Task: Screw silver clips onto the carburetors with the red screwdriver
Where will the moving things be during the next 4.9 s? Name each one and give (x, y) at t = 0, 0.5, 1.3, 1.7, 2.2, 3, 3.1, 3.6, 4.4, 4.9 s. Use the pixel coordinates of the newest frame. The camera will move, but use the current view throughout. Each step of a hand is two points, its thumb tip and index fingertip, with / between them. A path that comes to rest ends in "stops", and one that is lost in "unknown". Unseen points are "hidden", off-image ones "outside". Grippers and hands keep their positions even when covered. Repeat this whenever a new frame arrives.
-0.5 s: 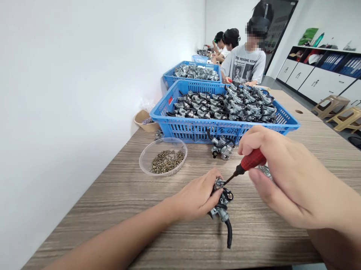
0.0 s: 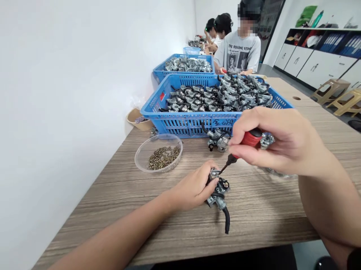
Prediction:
red screwdriver: (243, 148) (241, 143) (233, 148) (241, 148) (242, 149) (238, 153) (237, 152) (247, 154) (244, 152) (243, 152)
right hand: (229, 153)/(234, 149) (241, 146)/(232, 147) (233, 149)/(209, 138) (226, 149)/(223, 152) (236, 155)/(236, 155) (221, 160)/(230, 154) (218, 159)/(230, 152) (245, 162)/(234, 158) (223, 155)/(238, 154) (233, 163)/(239, 161)

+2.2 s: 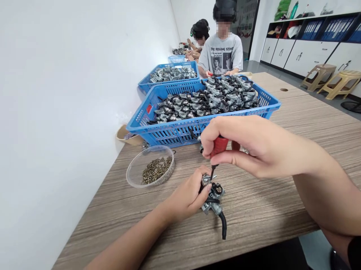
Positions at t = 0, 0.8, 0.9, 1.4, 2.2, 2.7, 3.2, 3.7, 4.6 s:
right hand: (212, 159)/(211, 159) (196, 167)/(205, 159) (194, 166)/(206, 157) (220, 165)/(210, 162) (197, 161)/(215, 157) (209, 167)/(215, 164) (218, 162)/(213, 169) (196, 161)/(204, 154) (221, 174)/(216, 165)

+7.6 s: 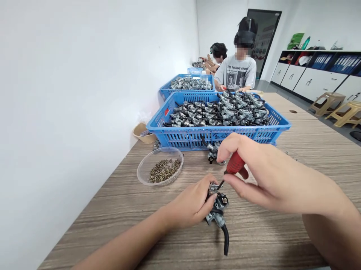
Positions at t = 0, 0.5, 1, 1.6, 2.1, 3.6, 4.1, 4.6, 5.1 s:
red screwdriver: (231, 169) (237, 173) (234, 168) (233, 168) (235, 177) (240, 178) (239, 167) (238, 171) (239, 171)
right hand: (232, 177)/(225, 166) (251, 177)/(229, 174) (228, 168)/(235, 165) (220, 166)/(233, 162) (224, 179)/(231, 181) (242, 184)/(241, 185) (224, 167)/(246, 168) (243, 171)/(238, 177) (243, 173)/(235, 171)

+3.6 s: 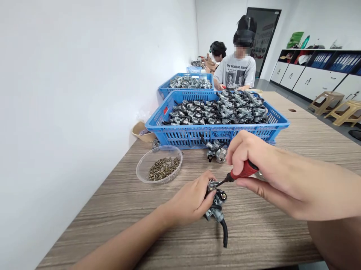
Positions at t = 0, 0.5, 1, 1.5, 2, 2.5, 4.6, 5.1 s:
red screwdriver: (238, 173) (237, 163) (236, 167) (237, 167) (240, 166) (242, 162) hidden hidden
carburetor with black hose: (215, 204) (215, 204) (215, 203) (215, 203) (214, 205) (215, 202) (336, 145) (336, 145)
left hand: (214, 192)/(216, 183) (214, 192)/(216, 184) (214, 190)/(215, 183) (213, 191)/(215, 182) (214, 191)/(216, 184) (215, 191)/(217, 184) (325, 174)/(315, 176) (229, 190)/(227, 179)
right hand: (240, 179)/(239, 180) (222, 163)/(244, 164) (241, 167)/(236, 173) (241, 169)/(233, 167) (226, 164)/(243, 166) (233, 150)/(247, 161) unknown

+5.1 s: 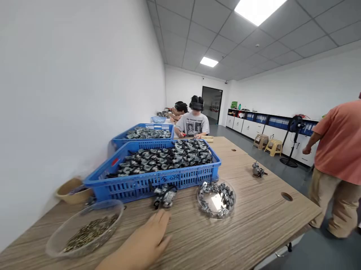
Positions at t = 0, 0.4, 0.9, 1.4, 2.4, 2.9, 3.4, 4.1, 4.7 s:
red screwdriver: hidden hidden (177, 205) (177, 210) hidden hidden (170, 205) (173, 203) (175, 209)
carburetor with black hose: (164, 196) (164, 196) (164, 198) (164, 202) (167, 211) (169, 215) (171, 220) (164, 229) (158, 218)
left hand: (169, 233)/(172, 223) (149, 232)/(146, 217) (160, 208)/(151, 195) (161, 213)/(158, 204) (158, 231)/(166, 209) unknown

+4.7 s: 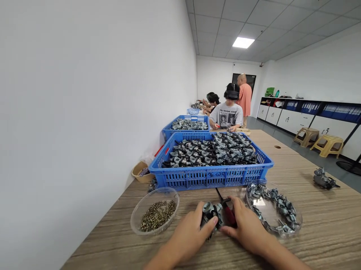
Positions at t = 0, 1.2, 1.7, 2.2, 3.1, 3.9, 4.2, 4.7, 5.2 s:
carburetor with black hose: (212, 217) (215, 230) (216, 229) hidden hidden (213, 232) (212, 236) (213, 235) (216, 232)
left hand: (214, 221)/(209, 214) (218, 224)/(214, 220) (221, 241)/(218, 206) unknown
right hand: (226, 225)/(226, 200) (232, 213)/(229, 193) (161, 215)/(161, 211) (155, 229)/(159, 220) (169, 200)/(171, 199) (239, 206)/(238, 209) (240, 208)/(238, 212) (241, 198)/(239, 201) (236, 201)/(234, 205)

